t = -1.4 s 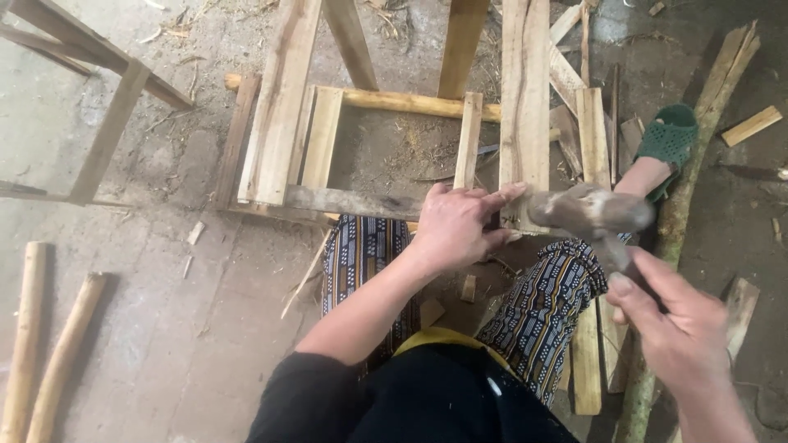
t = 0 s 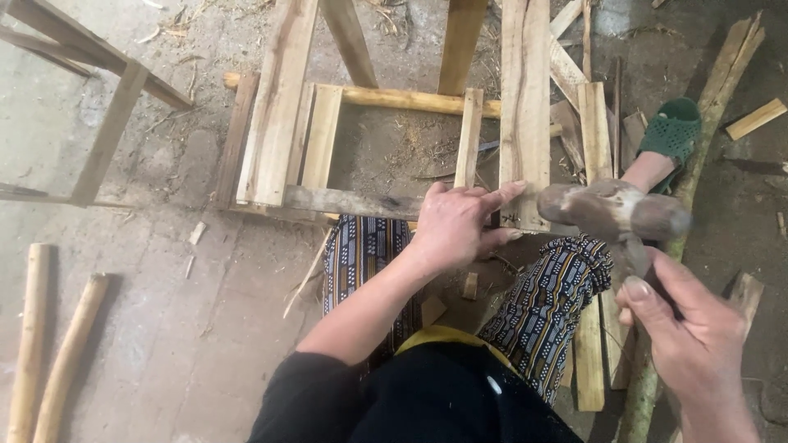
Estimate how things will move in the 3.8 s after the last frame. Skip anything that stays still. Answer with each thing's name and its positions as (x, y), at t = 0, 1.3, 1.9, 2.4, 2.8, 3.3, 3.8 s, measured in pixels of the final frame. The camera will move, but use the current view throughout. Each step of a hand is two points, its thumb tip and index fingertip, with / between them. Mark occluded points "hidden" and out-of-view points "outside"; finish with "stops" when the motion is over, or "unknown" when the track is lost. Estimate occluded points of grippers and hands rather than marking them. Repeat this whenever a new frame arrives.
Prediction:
hammer with wooden handle: (625, 236) (621, 241) (607, 242) (574, 241) (597, 247) (570, 242) (578, 242)
right hand: (631, 291)/(638, 248) (628, 297)/(633, 253) (609, 295)/(618, 258) (583, 293)/(585, 255) (598, 298)/(600, 263) (583, 292)/(585, 256) (587, 290)/(589, 255)

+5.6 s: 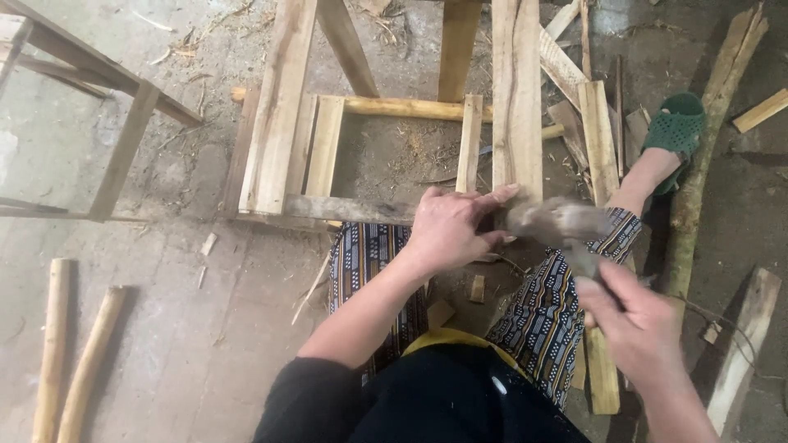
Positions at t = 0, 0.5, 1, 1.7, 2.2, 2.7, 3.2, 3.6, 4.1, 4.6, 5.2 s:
hammer with wooden handle: (573, 242) (576, 242) (582, 238) (631, 237) (631, 236) (637, 287) (563, 307) (563, 305) (561, 302) (566, 301) (560, 301)
narrow wooden strip: hidden hidden hidden hidden (512, 237) (512, 237) (512, 237) (512, 237) (515, 228) (496, 207) (495, 216)
left hand: (511, 236)/(512, 187) (509, 236)/(510, 188) (508, 234)/(510, 188) (511, 240)/(511, 183) (511, 237)/(508, 182) (524, 240)/(517, 186) (518, 223)/(521, 190) (521, 246)/(544, 210) (516, 261)/(518, 229) (492, 219)/(488, 208) (485, 218)/(484, 214)
right hand: (581, 292)/(583, 258) (586, 288)/(585, 252) (591, 283)/(586, 250) (628, 289)/(624, 251) (631, 289)/(630, 250) (607, 322)/(611, 303) (545, 328)/(544, 325) (543, 326)/(543, 326) (539, 325)/(540, 326) stops

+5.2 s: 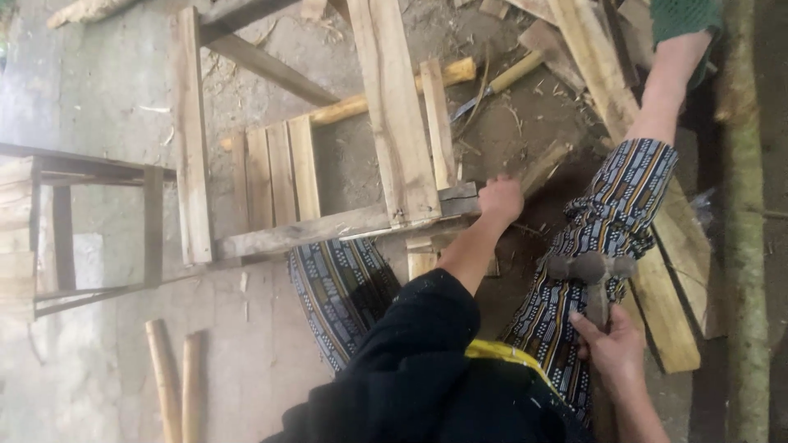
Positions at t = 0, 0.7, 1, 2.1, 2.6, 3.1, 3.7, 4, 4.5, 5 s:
hammer with wooden handle: (593, 287) (595, 294) (592, 297) (675, 355) (644, 349) stops
narrow wooden strip: (522, 187) (474, 239) (452, 241) (383, 275) (384, 297) (354, 305) (343, 308) stops
left hand: (510, 194)/(511, 188) (490, 245)/(491, 247) (469, 248)/(473, 235) (398, 284)/(404, 270) (394, 288)/(401, 279) (376, 293)/(379, 278) (365, 288)/(371, 283) stops
right hand: (576, 317)/(587, 321) (577, 319)/(589, 323) (577, 321)/(588, 323) (666, 366)/(672, 374) (587, 258)/(597, 241) (476, 267)/(464, 240) (487, 266)/(488, 247) (485, 264)/(491, 255) (492, 242)/(505, 251) (502, 257)/(516, 235)

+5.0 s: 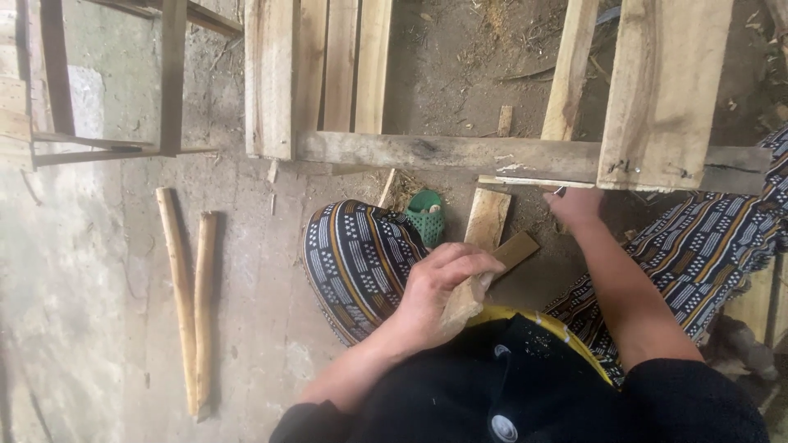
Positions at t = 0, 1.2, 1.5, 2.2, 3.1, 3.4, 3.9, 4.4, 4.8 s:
narrow wooden strip: (463, 305) (468, 297) (468, 295) (470, 299) (555, 219) (583, 198) (581, 205) (573, 196) (573, 193)
left hand: (489, 275)/(503, 268) (492, 272)/(505, 267) (491, 272)/(505, 266) (494, 277)/(506, 270) (593, 225)/(603, 208) (621, 202)/(632, 187) (606, 194)/(613, 181) (597, 187)/(604, 175) (594, 189)/(604, 174)
right hand: (551, 200)/(573, 177) (551, 197)/(570, 179) (585, 193)/(598, 200) (597, 189)/(607, 181) (583, 167)/(606, 158) (584, 162)/(597, 150) (556, 168)/(570, 146) (546, 163)/(560, 150) (546, 161)/(561, 150)

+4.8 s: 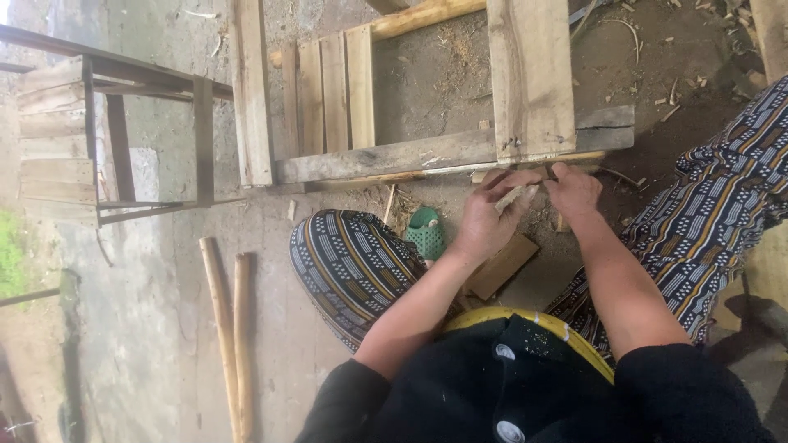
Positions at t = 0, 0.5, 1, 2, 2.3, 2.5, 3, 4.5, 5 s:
narrow wooden strip: (515, 197) (517, 202) (522, 204) (530, 194) (532, 194) (531, 193) (533, 171) (549, 156) (551, 159)
left hand: (532, 191)/(538, 177) (538, 194)/(543, 180) (545, 196)/(554, 183) (552, 193)/(558, 178) (550, 190)/(558, 176) (550, 190)/(557, 177) (562, 185)/(551, 185) (555, 175)/(559, 184) (554, 174)/(560, 185)
right hand: (543, 183)/(557, 171) (535, 185)/(557, 181) (543, 187)/(554, 173) (541, 191)/(553, 168) (541, 193)/(552, 167) (543, 192)/(552, 167) (556, 167)/(559, 147) (577, 175)/(620, 109) (585, 172)/(621, 111)

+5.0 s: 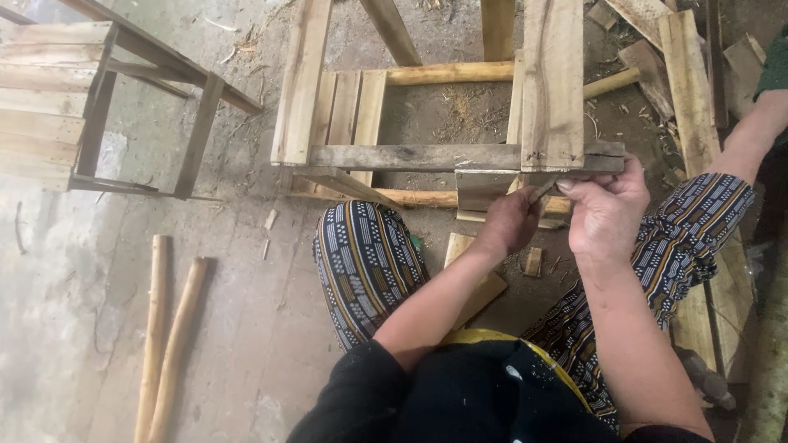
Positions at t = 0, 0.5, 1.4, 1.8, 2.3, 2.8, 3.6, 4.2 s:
narrow wooden strip: (537, 192) (540, 194) (536, 190) (541, 190) (543, 189) (539, 190) (525, 211) (525, 211)
left hand: (539, 202)/(541, 212) (544, 204)/(545, 205) (543, 203)/(548, 202) (544, 200)/(549, 203) (545, 197)/(549, 199) (545, 193)/(551, 199) (539, 136)/(512, 153) (527, 141)/(514, 153)
right hand: (572, 189)/(601, 148) (574, 191)/(606, 150) (571, 191)/(609, 148) (570, 181)/(607, 153) (577, 192)/(602, 152) (605, 157)/(610, 145) (609, 154)/(618, 141) outside

